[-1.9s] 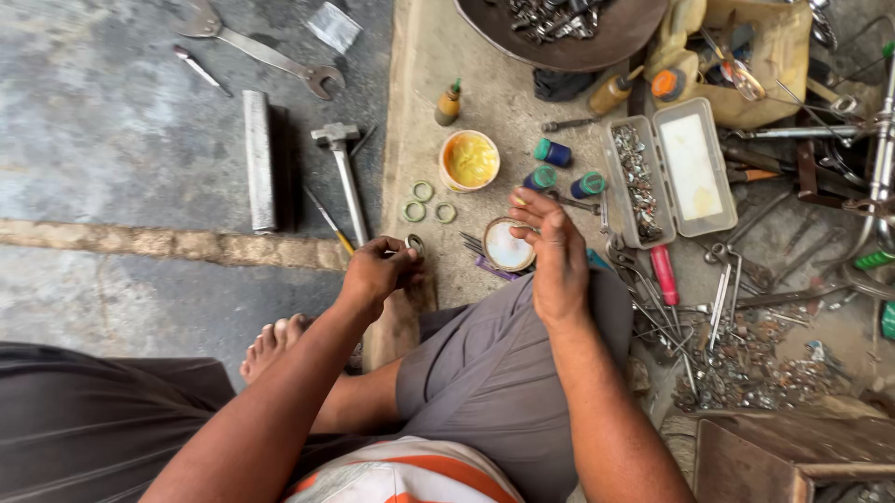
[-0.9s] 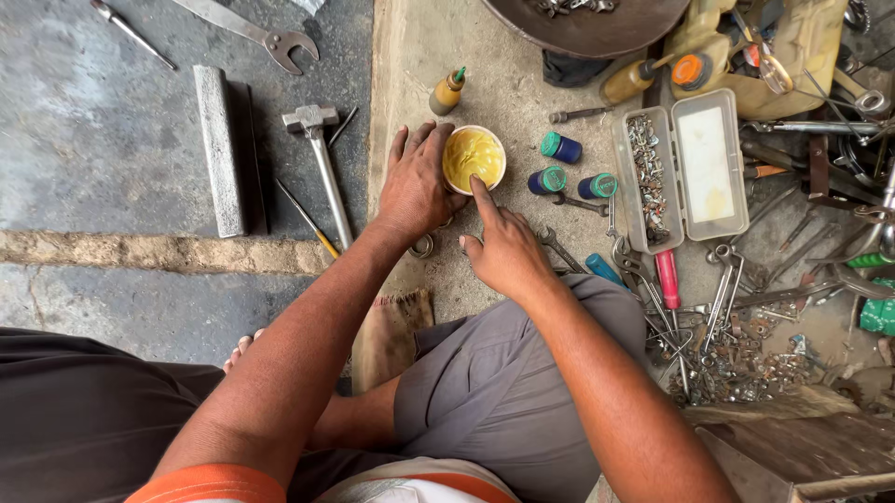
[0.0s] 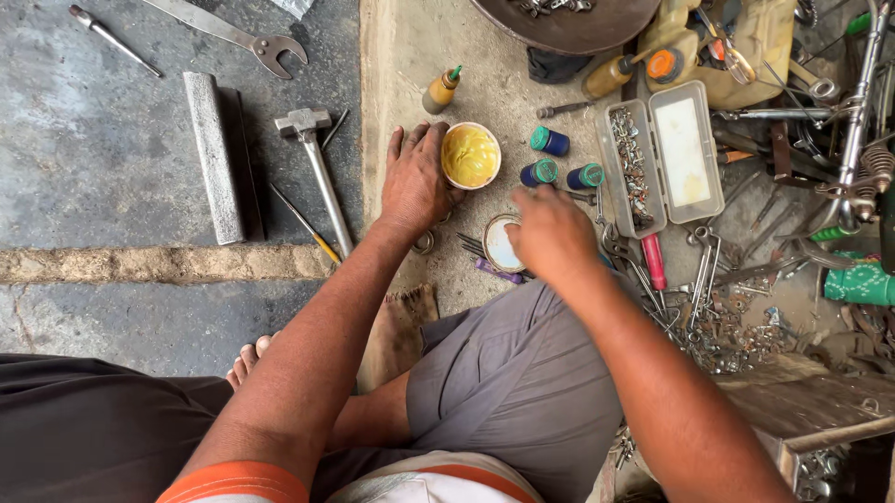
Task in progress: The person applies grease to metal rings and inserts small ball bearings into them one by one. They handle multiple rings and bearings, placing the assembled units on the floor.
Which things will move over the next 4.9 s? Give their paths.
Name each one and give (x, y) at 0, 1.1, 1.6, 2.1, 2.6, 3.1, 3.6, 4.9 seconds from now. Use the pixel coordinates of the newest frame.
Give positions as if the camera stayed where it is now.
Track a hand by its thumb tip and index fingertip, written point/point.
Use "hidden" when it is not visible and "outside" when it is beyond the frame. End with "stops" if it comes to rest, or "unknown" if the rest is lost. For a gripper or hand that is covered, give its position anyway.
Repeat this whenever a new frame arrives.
grease tub: (470, 156) (450, 160) (449, 167) (443, 164) (517, 106) stops
round white tub lid: (502, 243) (478, 145) (454, 152) (449, 152) (525, 99) stops
beige rag: hidden hidden hidden hidden hidden (574, 361) (570, 373) (551, 436)
left hand: (462, 188)/(443, 123) (414, 139)/(425, 127) (448, 153)/(434, 144) (438, 157)/(421, 148) (425, 158)/(424, 158) (442, 188)/(439, 189) (444, 200)/(438, 199) (446, 233)/(437, 225)
right hand: (506, 231)/(513, 197) (467, 175)/(501, 161) (438, 196)/(464, 111) (442, 193)/(453, 120) (550, 165)/(585, 121) (540, 403)/(549, 381) (545, 398)/(566, 382) (645, 304)/(649, 298)

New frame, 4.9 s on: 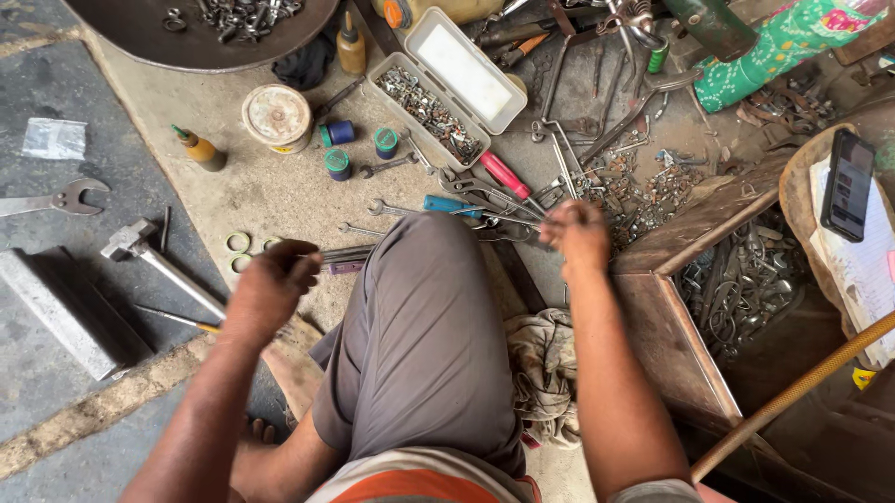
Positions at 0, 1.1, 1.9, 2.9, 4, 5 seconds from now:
beige rag: (544, 374) (479, 301) (494, 293) (541, 332) stops
small blue bottle: (338, 169) (338, 169) (338, 169) (344, 169) (366, 111) (272, 226)
green bottle cap: (337, 161) (337, 161) (337, 161) (347, 160) hidden (290, 190)
left hand: (318, 256)/(316, 253) (491, 300)/(494, 279) (513, 295)/(521, 281) (245, 230)/(245, 231) (271, 221)/(273, 226) (265, 217)/(301, 209)
right hand: (559, 211)/(561, 203) (485, 351)/(491, 315) (502, 337)/(504, 270) (363, 182)/(356, 143) (390, 113)/(367, 84) (308, 211)/(290, 180)

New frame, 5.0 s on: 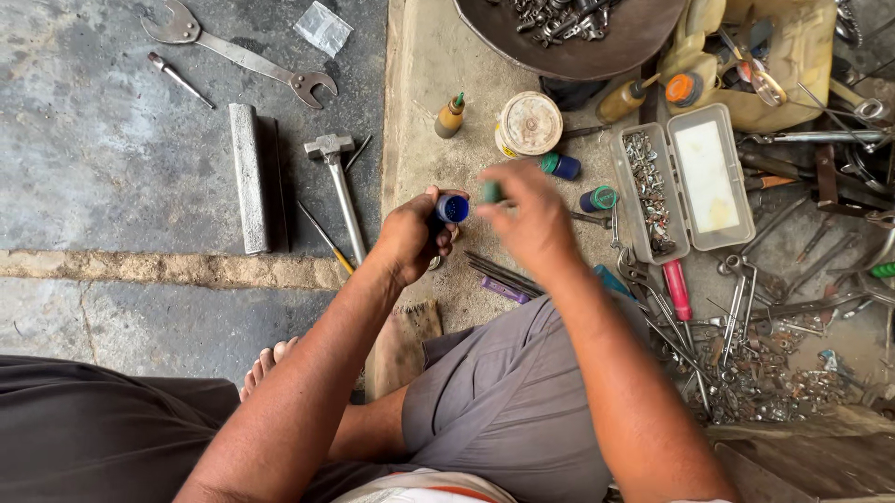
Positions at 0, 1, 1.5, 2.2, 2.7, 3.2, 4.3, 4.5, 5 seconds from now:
small blue bottle: (450, 210) (570, 246) (704, 246) (494, 182) (505, 182) stops
green bottle cap: (491, 191) (516, 215) (516, 215) (516, 215) (516, 215) (516, 215) hidden hidden hidden
metal bearing ring: (415, 231) (415, 231) (415, 231) (415, 231) (415, 231) (415, 231) (448, 220) stops
thin metal pin: hidden hidden (525, 184) hidden hidden hidden hidden (426, 224) (426, 226)
left hand: (432, 189)/(463, 199) (529, 229)/(532, 188) (554, 215)/(552, 173) (477, 191)/(476, 162) (366, 191)/(356, 176) (397, 205)/(387, 189) (438, 198)/(434, 202) (433, 192)/(436, 205) (434, 195)/(443, 208)
right hand: (482, 212)/(488, 179) (605, 188)/(560, 146) (640, 198)/(612, 149) (716, 210)/(654, 138) (562, 182)/(553, 194) (476, 221)/(472, 235) (475, 194)/(456, 204) (477, 192)/(459, 200) (472, 211)/(456, 197)

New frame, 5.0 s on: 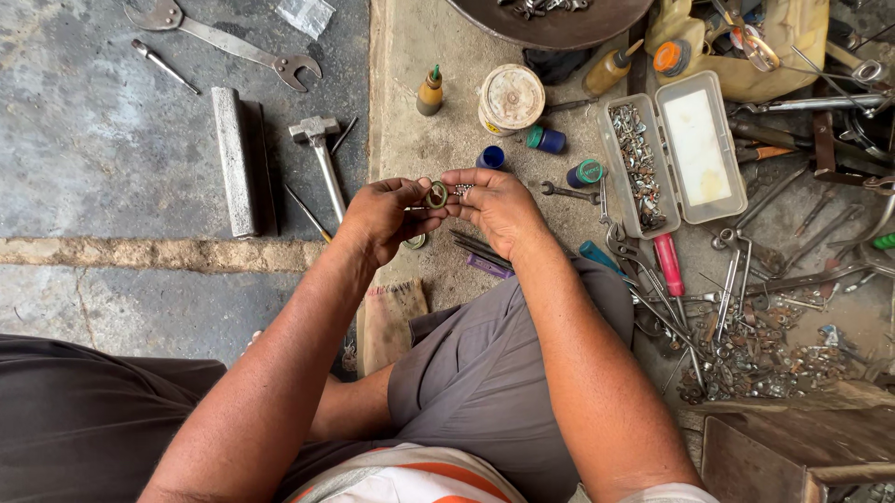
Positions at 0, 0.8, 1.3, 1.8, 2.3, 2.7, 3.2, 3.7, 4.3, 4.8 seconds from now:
metal bearing ring: (436, 194) (438, 203) (438, 205) (437, 200) (437, 198) (438, 196) (438, 193) (437, 194) (377, 195) (377, 191)
thin metal pin: (415, 208) (427, 217) (431, 218) hidden hidden hidden hidden (421, 205) hidden hidden
left hand: (423, 177)/(432, 190) (427, 186)/(431, 201) (431, 187)/(435, 203) (429, 178)/(438, 201) (430, 176)/(439, 196) (430, 173)/(440, 192) (432, 172)/(437, 190) (415, 181)/(421, 185) (391, 175)/(400, 185) (364, 174)/(375, 182)
right hand: (462, 193)/(447, 179) (453, 196)/(445, 188) (453, 198)/(447, 190) (454, 195)/(447, 187) (455, 190)/(446, 185) (456, 187)/(446, 182) (458, 187)/(451, 179) (449, 189)/(444, 177) (374, 165)/(374, 170) (385, 174)/(380, 172)

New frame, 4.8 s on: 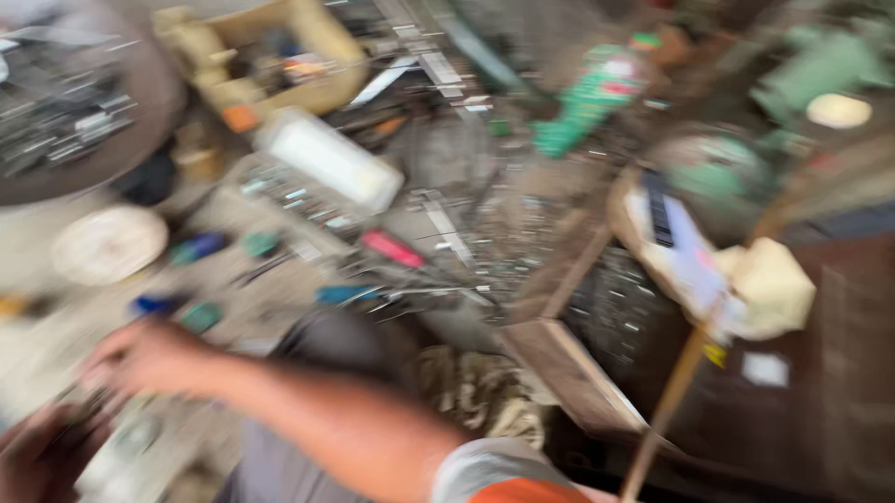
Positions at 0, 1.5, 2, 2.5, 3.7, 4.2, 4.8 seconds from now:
metal bearing ring: (84, 408) (160, 356) (169, 357) (168, 355) (166, 346) (164, 346) (170, 354)
left hand: (65, 397)/(96, 387) (126, 349)/(155, 347) (135, 343)/(164, 347) (132, 342)/(166, 347) (130, 342)/(161, 342) (132, 338)/(161, 339) (140, 342)/(169, 352)
right hand: (88, 378)/(83, 380) (181, 332)/(165, 330) (182, 336)/(171, 332) (182, 334)/(171, 332) (173, 328)/(161, 326) (177, 327)/(169, 323) (182, 334)/(171, 331)

